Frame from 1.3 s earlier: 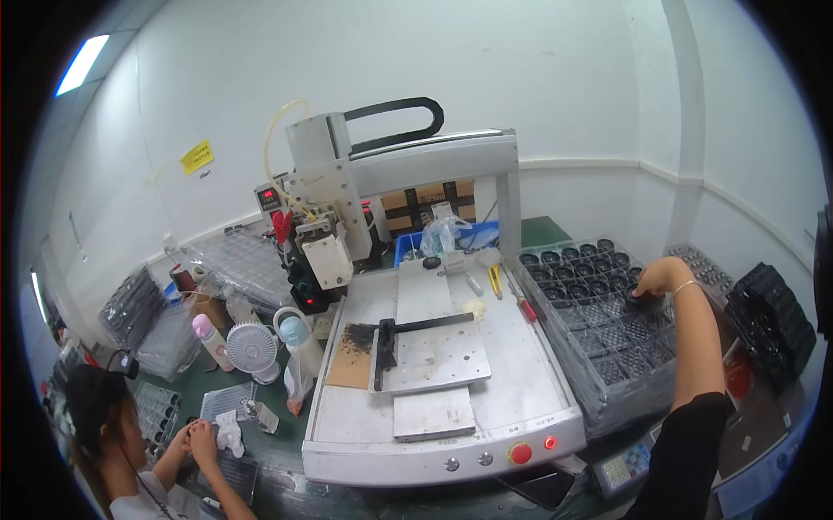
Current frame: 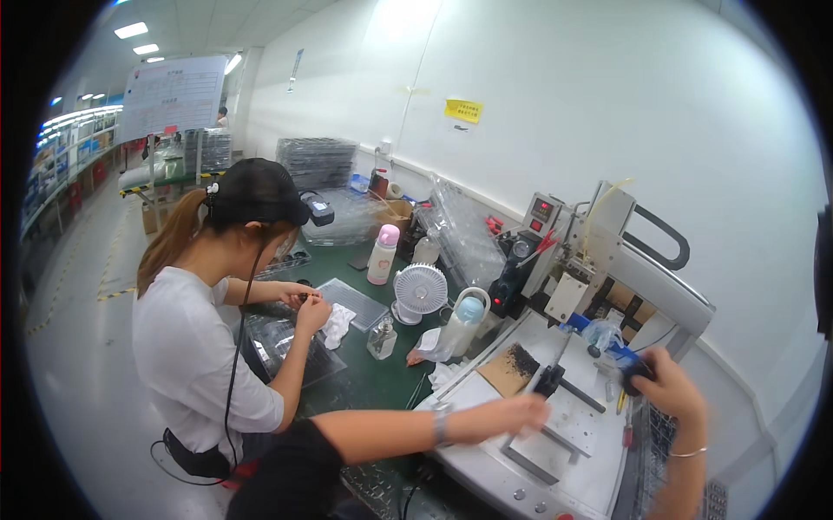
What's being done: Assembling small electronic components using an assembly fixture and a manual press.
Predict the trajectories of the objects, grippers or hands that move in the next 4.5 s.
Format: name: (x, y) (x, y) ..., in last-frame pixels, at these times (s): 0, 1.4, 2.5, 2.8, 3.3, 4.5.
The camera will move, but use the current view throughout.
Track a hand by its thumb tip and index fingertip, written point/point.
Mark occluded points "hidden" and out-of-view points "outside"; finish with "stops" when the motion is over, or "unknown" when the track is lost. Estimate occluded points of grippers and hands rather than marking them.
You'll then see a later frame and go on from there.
stack of black round components: (636, 377) (547, 401) (543, 392) (541, 393) (547, 399) (557, 400)
left hand: (538, 422)/(544, 421) (555, 376)/(567, 386) (536, 368)/(555, 382) (542, 368)/(557, 378) (544, 367)/(558, 378) (558, 372)/(570, 391)
right hand: (636, 385)/(644, 362) (552, 413)/(554, 386) (549, 407)/(557, 388) (539, 411)/(550, 384) (550, 419)/(552, 394) (547, 414)/(569, 394)

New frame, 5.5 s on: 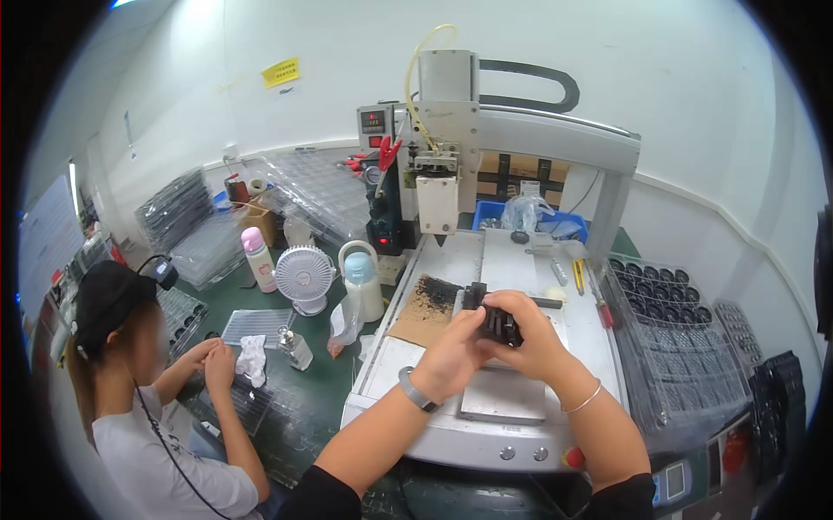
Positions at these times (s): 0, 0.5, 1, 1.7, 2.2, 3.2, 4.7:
stack of black round components: (501, 325) (488, 340) (487, 342) (484, 351) (488, 349) (600, 346) (600, 346)
left hand: (476, 309)/(500, 306) (494, 334)/(506, 317) (500, 344)/(504, 314) (507, 364)/(510, 314) (499, 360)/(509, 308) (455, 290)/(457, 287) (518, 391)/(580, 429)
right hand: (486, 345)/(491, 301) (488, 364)/(481, 308) (482, 364)/(471, 322) (476, 367)/(466, 341) (475, 367)/(470, 333) (566, 298)/(594, 293) (231, 470)/(211, 418)

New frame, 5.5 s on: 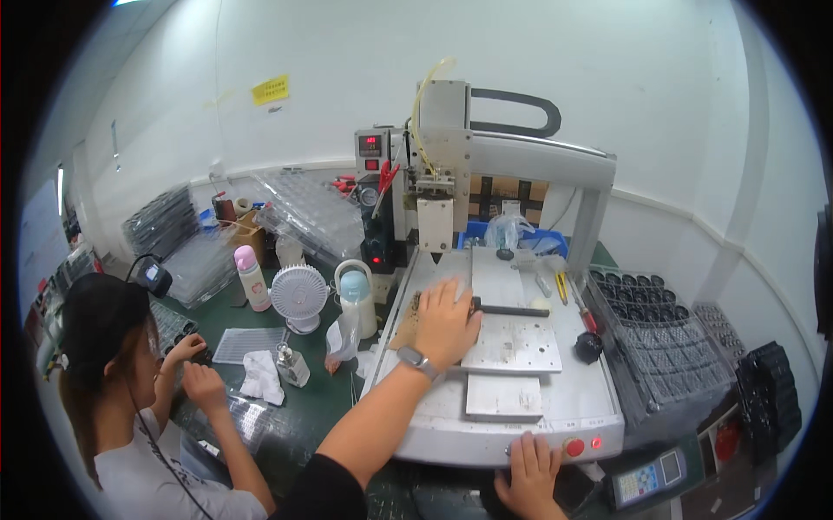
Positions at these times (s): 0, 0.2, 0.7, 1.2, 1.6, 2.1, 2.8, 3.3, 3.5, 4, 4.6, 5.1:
cardboard piece with black residue: (406, 325) (414, 321) (436, 311) (432, 311) (435, 292) (439, 281) (437, 277) (430, 274) (418, 284) (429, 310) (426, 304) (444, 299)
black round component: hidden hidden hidden hidden hidden hidden hidden hidden hidden hidden (558, 281) (542, 294)
left hand: (484, 318)/(478, 297) (473, 318)/(470, 295) (451, 318)/(430, 288) (446, 338)/(414, 304) (444, 314)/(402, 290) (438, 292)/(429, 307) (435, 289)/(431, 303) (431, 287)/(428, 303) (429, 292)/(414, 300) (443, 323)/(418, 311) (444, 324)/(426, 311) (447, 329)/(431, 315)

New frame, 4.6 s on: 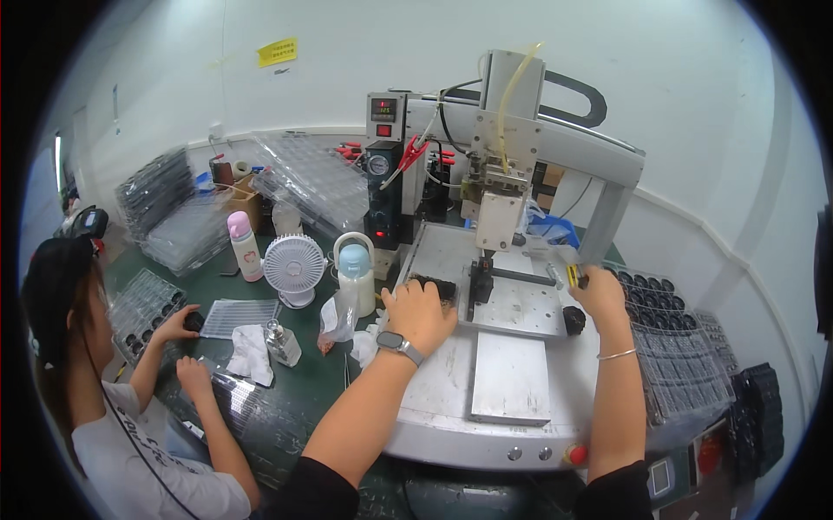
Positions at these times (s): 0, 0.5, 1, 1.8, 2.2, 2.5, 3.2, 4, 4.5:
cardboard piece with black residue: (435, 292) (436, 292) (418, 310) stops
black round component: (483, 283) (483, 283) (483, 283) (474, 289) (465, 286) (458, 288) (437, 282) (297, 401) (331, 401)
black round component: (577, 277) (561, 291) (557, 288) (527, 280) (488, 307) (479, 314) (500, 292) stops
left hand: (447, 310)/(427, 294) (450, 316)/(434, 300) (457, 314)/(445, 296) (485, 295)/(473, 294) (466, 293)/(456, 300) (463, 294)/(453, 299) (445, 279)/(434, 284) (303, 411)/(289, 406) (464, 337)/(456, 305)
right hand: (569, 297)/(581, 284) (538, 296)/(544, 282) (532, 302)/(542, 282) (513, 286)/(515, 264) (478, 296)/(486, 294) (469, 302)/(480, 301) (605, 445)/(615, 421) (567, 323)/(564, 309) (555, 308)/(563, 286)

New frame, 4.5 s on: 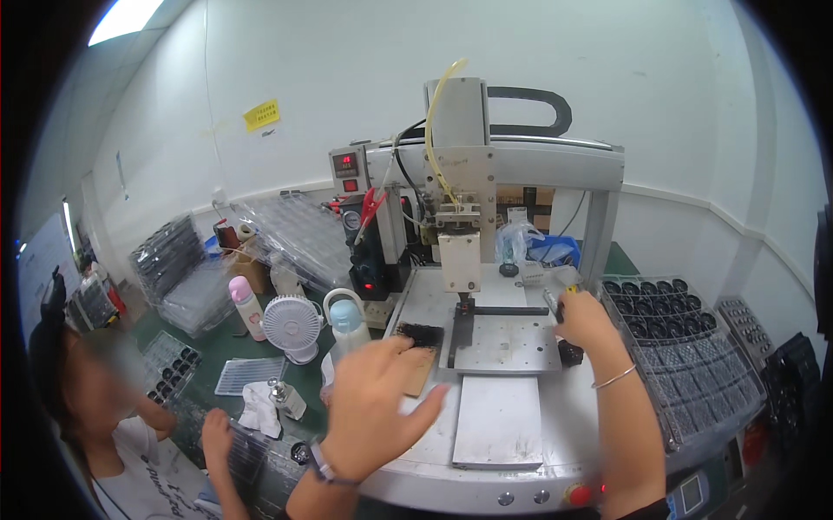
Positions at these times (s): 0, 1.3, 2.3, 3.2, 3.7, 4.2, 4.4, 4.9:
black round component: (465, 328) (465, 328) (436, 327) (320, 405) (314, 455) stops
black round component: (562, 307) (521, 329) (449, 369) (439, 365) stops
left hand: (432, 388)/(419, 357) (472, 366)/(451, 347) (455, 336)/(442, 342) (336, 405)/(328, 407) (324, 451)/(317, 451) (484, 363)/(475, 348) (497, 392)/(494, 369) (478, 396)/(479, 366)
right hand: (555, 337)/(562, 311) (523, 326)/(521, 305) (454, 336)/(467, 323) (549, 397)/(553, 379) (608, 477)/(622, 448) (560, 327)/(575, 324) (585, 330)/(595, 331) (569, 347)/(579, 340)

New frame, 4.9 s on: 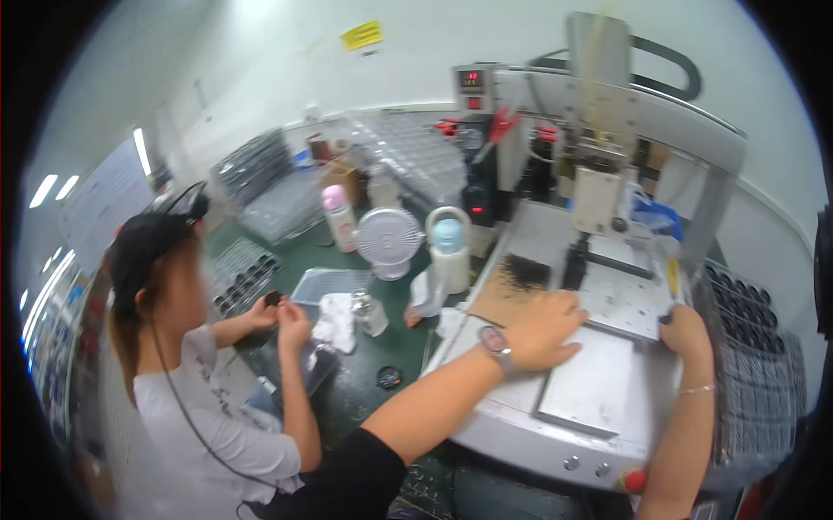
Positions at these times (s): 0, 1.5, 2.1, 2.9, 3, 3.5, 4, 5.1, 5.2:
black round component: (575, 266) (576, 297) (590, 266) (567, 268) (563, 262) (394, 358) hidden (408, 378) (408, 378)
black round component: (665, 318) (628, 304) (593, 302) (589, 290) (588, 289) (586, 282) stops
left hand: (578, 349)/(588, 318) (587, 299)/(575, 289) (594, 280)/(582, 284) (572, 262)/(565, 260) (573, 259)/(566, 261) (413, 355)/(406, 355) (432, 368)/(425, 356) (600, 355)/(612, 317) (600, 355)/(612, 318)
right hand: (666, 326)/(675, 322) (633, 295)/(630, 288) (602, 266)/(609, 267) (579, 279)/(584, 272) (585, 274)/(589, 264) (684, 476)/(689, 450) (661, 476)/(679, 465) (669, 330)/(668, 320) (669, 330)/(668, 320)

